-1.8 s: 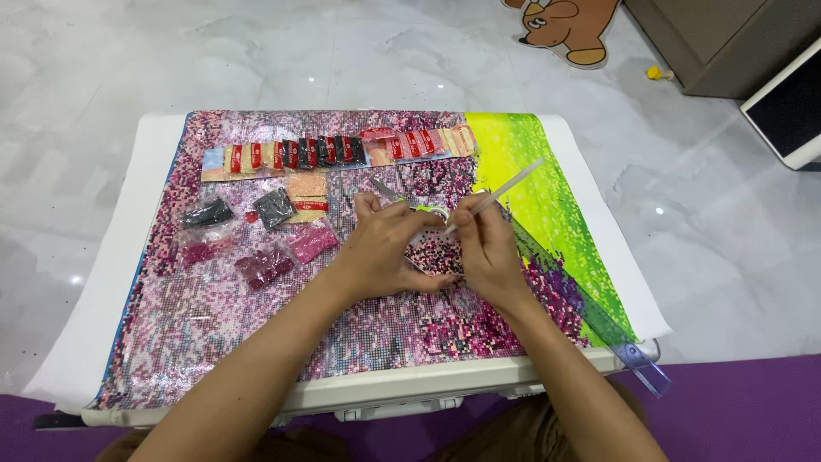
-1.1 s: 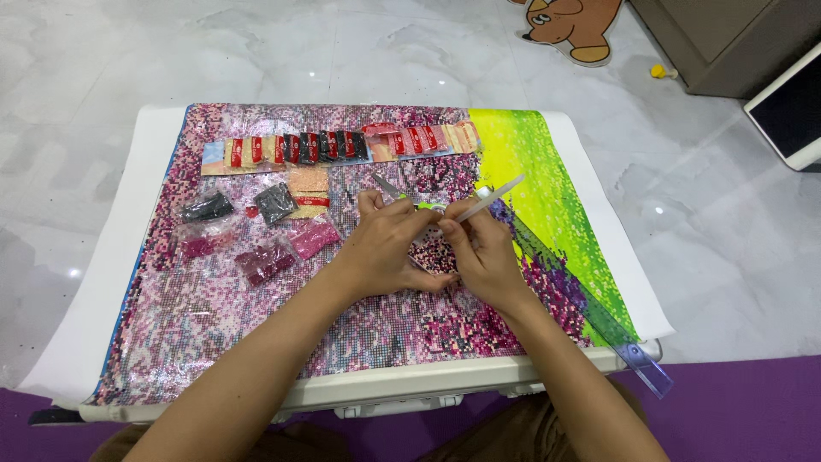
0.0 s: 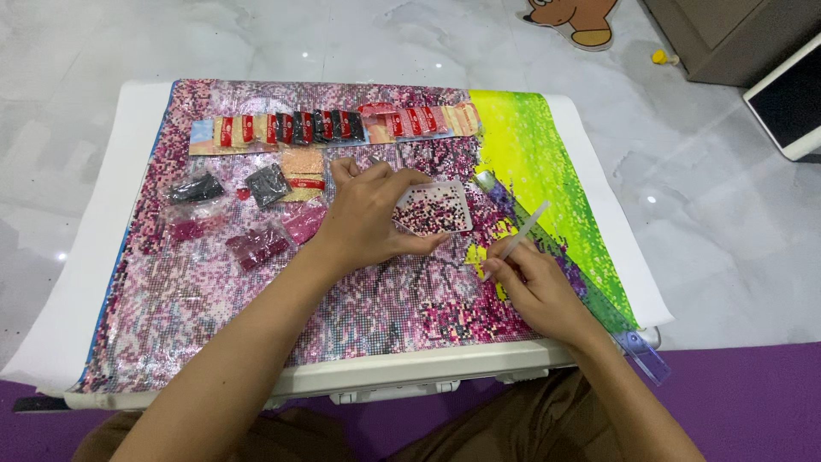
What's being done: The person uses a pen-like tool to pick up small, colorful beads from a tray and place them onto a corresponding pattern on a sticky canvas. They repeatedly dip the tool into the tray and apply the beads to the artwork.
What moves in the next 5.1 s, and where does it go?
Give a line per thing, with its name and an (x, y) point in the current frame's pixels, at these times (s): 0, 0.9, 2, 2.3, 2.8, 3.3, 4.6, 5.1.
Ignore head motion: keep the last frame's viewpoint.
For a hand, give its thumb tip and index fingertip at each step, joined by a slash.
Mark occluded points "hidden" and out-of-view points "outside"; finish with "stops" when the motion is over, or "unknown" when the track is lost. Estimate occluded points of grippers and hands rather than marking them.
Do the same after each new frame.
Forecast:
translucent white applicator pen: (516, 241) (507, 247) (495, 242) stops
small clear tray of beads: (431, 208) (429, 207) (426, 203) (422, 201) (419, 198) stops
transparent blue ruler: (572, 273) (572, 273) (570, 272) (570, 270) (574, 270) (620, 347) (593, 277) (593, 277)
left hand: (443, 238)/(427, 185) (445, 237)/(425, 182) (439, 230)/(419, 177) (440, 229)/(417, 177) (434, 225)/(412, 174) stops
right hand: (492, 256)/(483, 268) (487, 267)/(474, 269) (525, 233)/(528, 222) (525, 235)/(526, 223) (533, 236)/(526, 214) (566, 335)/(524, 302) (586, 285)/(627, 191) (747, 375)/outside

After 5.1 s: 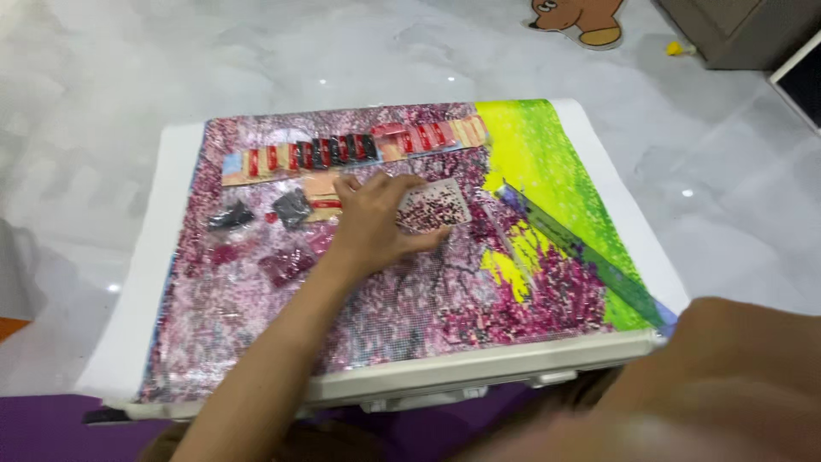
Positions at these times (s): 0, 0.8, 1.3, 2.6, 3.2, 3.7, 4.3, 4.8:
translucent white applicator pen: (507, 249) (507, 249) (507, 249) (571, 138) (516, 173) (505, 175) stops
small clear tray of beads: (431, 207) (430, 203) (430, 205) (434, 207) (446, 225) stops
left hand: (448, 239)/(425, 184) (443, 239)/(422, 179) (446, 235)/(423, 183) (450, 235)/(426, 181) (463, 253)/(441, 197) (462, 257)/(443, 204) stops
right hand: (699, 346)/(778, 122) (490, 357)/(516, 223) (629, 447)/(617, 208) (566, 147)/(552, 161) (517, 166)/(487, 180) (493, 174)/(474, 192) stops

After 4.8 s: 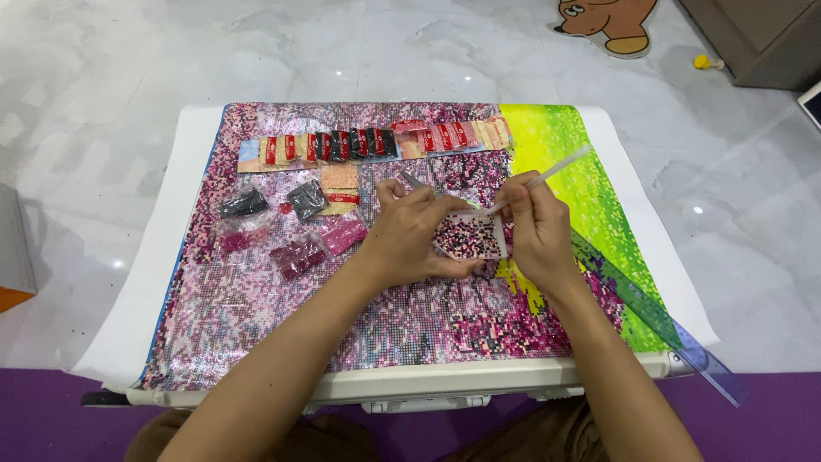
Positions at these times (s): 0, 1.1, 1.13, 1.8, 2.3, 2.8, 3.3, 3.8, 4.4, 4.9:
translucent white applicator pen: (535, 182) (544, 252) (544, 252) (541, 255) (575, 235) (522, 248) stops
small clear tray of beads: (466, 235) (452, 202) (450, 201) (451, 203) (450, 202) (449, 203) (447, 200) (449, 203) stops
transparent blue ruler: (626, 290) (626, 290) (626, 290) (626, 290) (626, 290) (624, 291) (677, 325) (700, 390) (613, 279) (616, 283)
left hand: (481, 267)/(464, 210) (467, 227)/(440, 179) (468, 226)/(440, 178) (470, 229)/(441, 179) (469, 230)/(440, 178) (467, 227)/(441, 178) (466, 230)/(438, 175) (467, 234)/(442, 179) (465, 230)/(441, 180) (469, 238)/(445, 182)
right hand: (518, 182)/(495, 202) (532, 259)/(515, 279) (532, 260)/(514, 279) (528, 259)/(512, 278) (552, 244)/(539, 265) (560, 239)/(576, 222) (594, 287)/(579, 249) (630, 368)/(581, 327) (576, 270)/(545, 218) (528, 259)/(545, 271)

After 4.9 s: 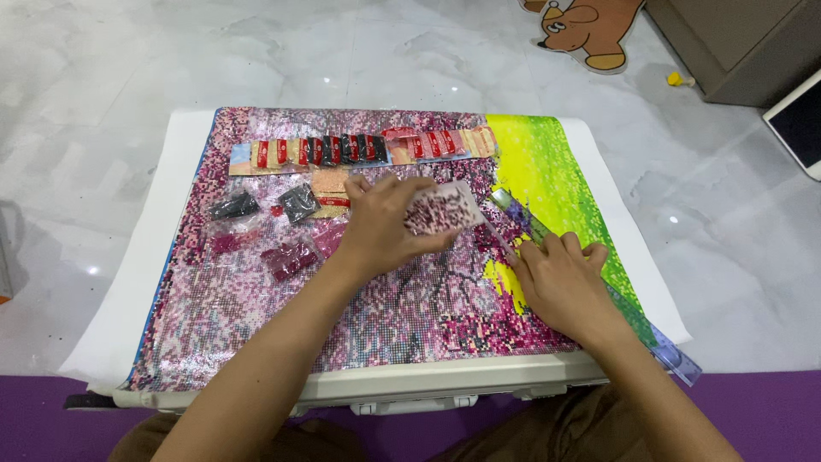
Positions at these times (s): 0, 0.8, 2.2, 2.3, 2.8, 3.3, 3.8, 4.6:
translucent white applicator pen: (508, 252) (567, 170) (514, 196) (514, 196) (517, 188) (514, 185) (546, 235) (529, 248)
small clear tray of beads: (441, 209) (446, 219) (449, 229) (449, 230) (450, 230) (448, 230) (445, 223) (442, 223)
left hand: (457, 238)/(434, 184) (463, 245)/(441, 195) (462, 257)/(446, 204) (463, 256)/(447, 204) (461, 255)/(445, 205) (461, 257)/(444, 208) (462, 253)/(442, 198) (457, 246)/(439, 198)
right hand: (513, 259)/(529, 271) (520, 173)/(518, 183) (478, 206)/(474, 214) (478, 207)/(472, 214) (480, 203)/(474, 211) (481, 199)/(473, 208) (511, 257)/(503, 269) (502, 267)/(498, 282)

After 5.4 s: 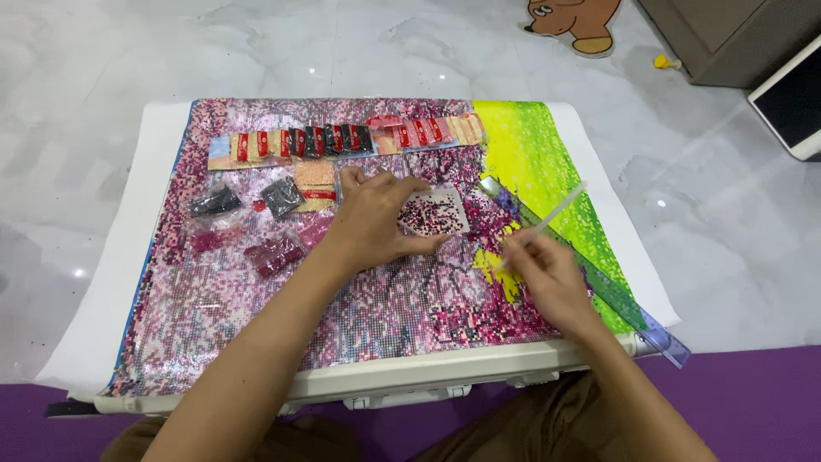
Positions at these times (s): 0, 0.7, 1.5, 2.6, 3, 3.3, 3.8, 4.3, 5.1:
translucent white applicator pen: (540, 226) (495, 253) (495, 253) (493, 245) (544, 223) (559, 232) (546, 239) (577, 227) (518, 191)
small clear tray of beads: (430, 213) (429, 211) (421, 196) (427, 201) (424, 195) (423, 196) (422, 200) (425, 200) (437, 219)
transparent blue ruler: (584, 268) (582, 267) (657, 349) (588, 269) stops
left hand: (448, 240)/(427, 189) (446, 237)/(425, 188) (442, 222)/(413, 173) (443, 227)/(418, 179) (439, 223)/(412, 176) (438, 221)/(412, 176) (437, 222)/(413, 177) (442, 223)/(418, 178) (453, 248)/(434, 196)
right hand: (508, 241)/(499, 259) (529, 232)/(538, 223) (565, 325)/(544, 303) (518, 266)/(529, 272) (528, 242)/(524, 235) (517, 255)/(508, 257) (514, 263)/(503, 263) (527, 247)/(517, 244) (476, 202)/(463, 219)

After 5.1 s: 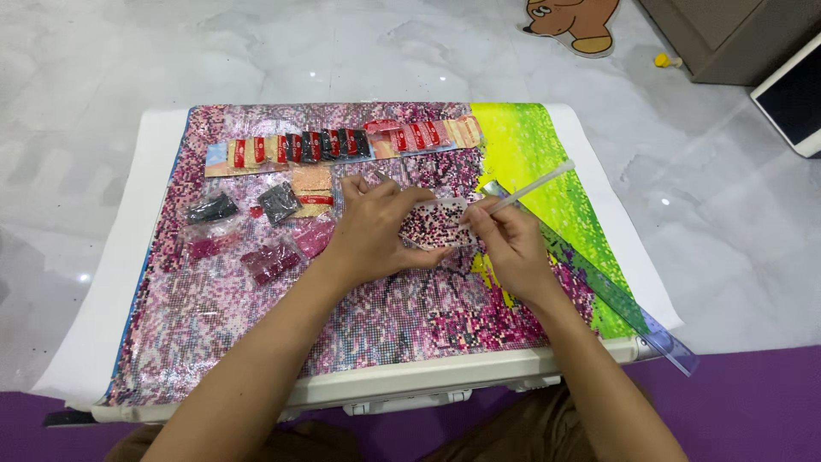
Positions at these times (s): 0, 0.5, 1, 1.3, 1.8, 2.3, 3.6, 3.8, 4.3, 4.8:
translucent white applicator pen: (516, 196) (507, 197) (537, 219) (523, 237) (520, 240) (519, 242) (493, 242) stops
small clear tray of beads: (435, 225) (437, 224) (429, 216) (428, 213) (427, 214) (427, 213) (421, 209) (418, 199) (422, 204) (423, 209)
transparent blue ruler: (589, 273) (589, 273) (589, 273) (589, 273) (589, 273) (589, 273) (601, 266) (621, 300) (637, 346) (575, 263)
left hand: (450, 254)/(431, 201) (450, 253)/(429, 200) (447, 245)/(426, 192) (442, 240)/(420, 192) (442, 239)/(421, 192) (440, 238)/(420, 192) (438, 234)/(415, 184) (433, 225)/(406, 177) (439, 231)/(414, 181) (442, 234)/(416, 184)
right hand: (473, 207)/(461, 224) (469, 206)/(454, 223) (499, 241)/(488, 253) (494, 254)/(484, 268) (492, 260)/(483, 275) (492, 261)/(482, 273) (557, 235)/(551, 212) (559, 277)/(537, 255) (585, 329)/(566, 289) (542, 241)/(524, 211)

